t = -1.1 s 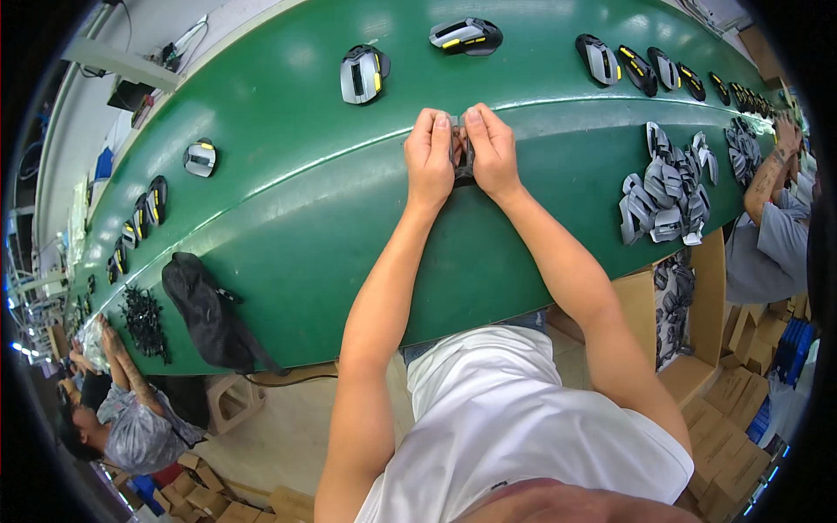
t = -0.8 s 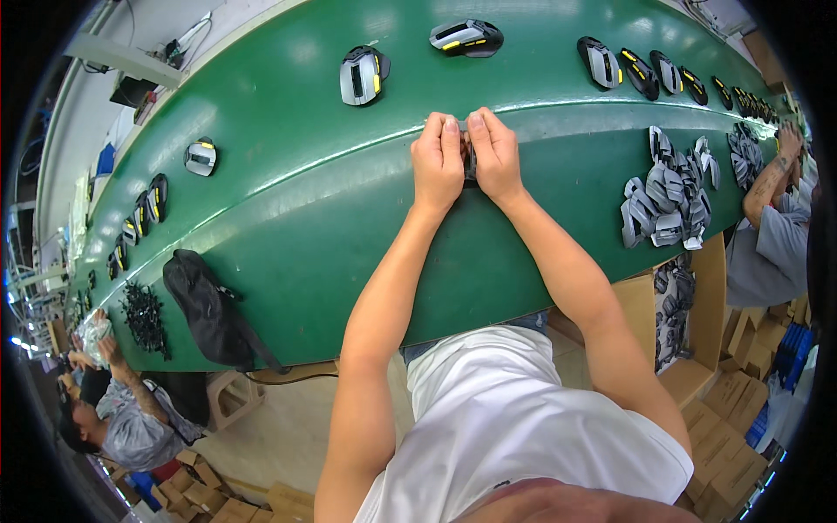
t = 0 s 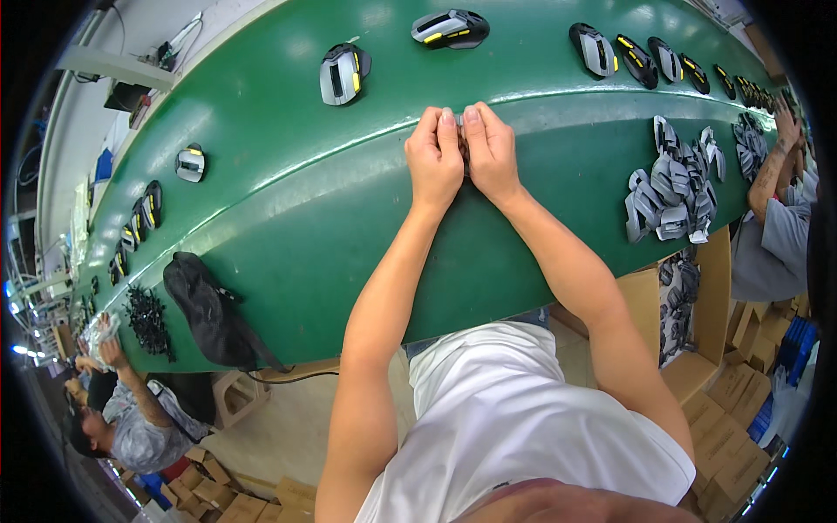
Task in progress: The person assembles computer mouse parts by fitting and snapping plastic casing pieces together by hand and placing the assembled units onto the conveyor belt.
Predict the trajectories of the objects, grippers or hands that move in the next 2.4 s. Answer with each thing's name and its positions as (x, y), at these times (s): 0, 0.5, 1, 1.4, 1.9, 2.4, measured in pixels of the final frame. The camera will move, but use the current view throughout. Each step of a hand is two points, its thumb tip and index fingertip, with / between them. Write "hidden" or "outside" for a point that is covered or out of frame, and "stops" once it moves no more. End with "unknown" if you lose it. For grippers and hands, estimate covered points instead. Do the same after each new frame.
grey and black computer mouse casing: (463, 145) (477, 144) (477, 143) (477, 146) (458, 131) (509, 46)
left hand: (452, 114)/(457, 128) (462, 114)/(468, 130) (464, 113)/(468, 130) (468, 119)/(472, 130) (434, 104)/(445, 118) (431, 102)/(429, 95)
right hand: (473, 111)/(472, 132) (490, 107)/(485, 133) (490, 108)/(482, 133) (486, 108)/(481, 130) (459, 125)/(454, 106) (524, 51)/(521, 36)

